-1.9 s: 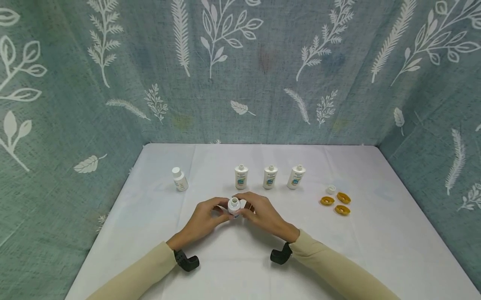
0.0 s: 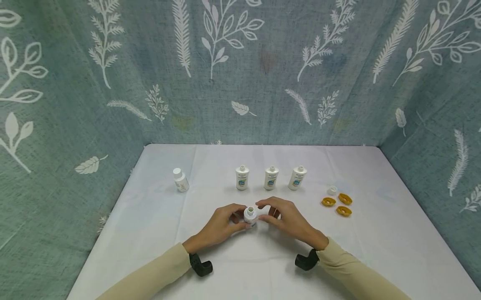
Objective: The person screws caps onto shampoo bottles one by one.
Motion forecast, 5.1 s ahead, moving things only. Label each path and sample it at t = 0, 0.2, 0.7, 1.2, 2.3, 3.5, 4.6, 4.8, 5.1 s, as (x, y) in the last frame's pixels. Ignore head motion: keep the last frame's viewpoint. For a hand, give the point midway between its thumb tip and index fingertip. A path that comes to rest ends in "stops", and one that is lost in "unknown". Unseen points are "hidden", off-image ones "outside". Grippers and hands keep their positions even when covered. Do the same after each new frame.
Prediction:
small white cap: (332, 191) (332, 191) (332, 191) hidden (331, 189) (326, 186) (304, 190) (298, 191) (289, 195)
right hand: (249, 211) (259, 208) (288, 198) (308, 188) (318, 186) (315, 186) (291, 190) (286, 193) (277, 197)

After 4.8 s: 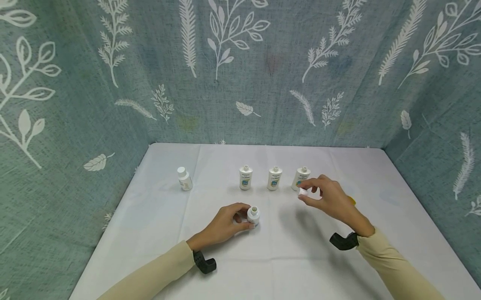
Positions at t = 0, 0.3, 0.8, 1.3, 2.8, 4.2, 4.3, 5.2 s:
small white cap: (302, 192) (293, 195) (278, 201) (265, 205) (256, 209) stops
right hand: (290, 193) (281, 197) (266, 202) (254, 206) (245, 210) stops

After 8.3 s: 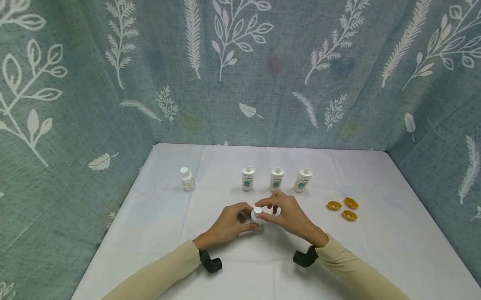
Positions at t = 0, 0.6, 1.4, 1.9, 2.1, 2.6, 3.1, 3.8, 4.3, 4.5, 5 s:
small white bottle with blue label: (257, 217) (257, 217) (257, 218) (257, 218) (257, 218) (257, 217) (258, 216) (249, 208) (235, 197) (229, 192) (219, 183)
small white cap: (258, 210) (259, 210) (258, 209) (259, 210) (258, 210) (258, 209) (258, 209) (250, 200) (235, 189) (229, 184) (219, 175)
left hand: (249, 220) (249, 221) (249, 221) (249, 221) (249, 221) (249, 220) (249, 219) (240, 211) (226, 199) (220, 193) (210, 184)
right hand: (247, 211) (248, 211) (247, 211) (247, 210) (247, 210) (248, 210) (251, 215) (242, 207) (228, 196) (222, 190) (211, 180)

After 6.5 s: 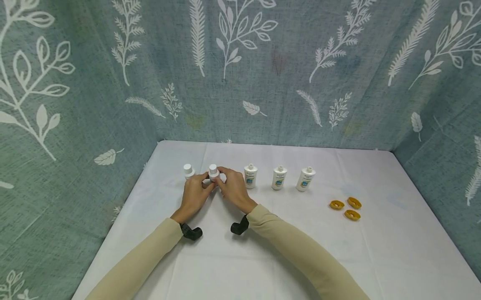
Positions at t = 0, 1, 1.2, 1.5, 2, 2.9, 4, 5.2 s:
white shampoo bottle: (250, 177) (250, 177) (250, 177) (250, 177) (250, 177) (250, 174) (250, 191) (257, 208)
left hand: (205, 178) (213, 192) (218, 191) (225, 188) (234, 180) (240, 175) (240, 191) (248, 207)
right hand: (205, 172) (229, 185) (238, 183) (245, 179) (249, 175) (243, 172) (244, 188) (252, 204)

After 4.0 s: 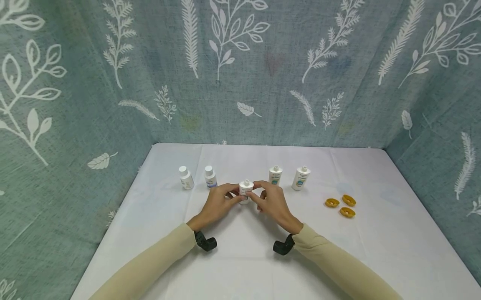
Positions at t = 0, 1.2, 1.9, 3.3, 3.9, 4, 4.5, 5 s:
white shampoo bottle: (246, 191) (253, 207) stops
orange oval cap: (347, 212) (347, 212) (347, 212) (347, 212) (346, 211) (345, 211) (337, 207) (323, 205)
left hand: (235, 192) (244, 208) stops
right hand: (240, 189) (248, 205) (274, 198) (338, 212) (336, 212) (336, 212) (328, 208) (313, 205)

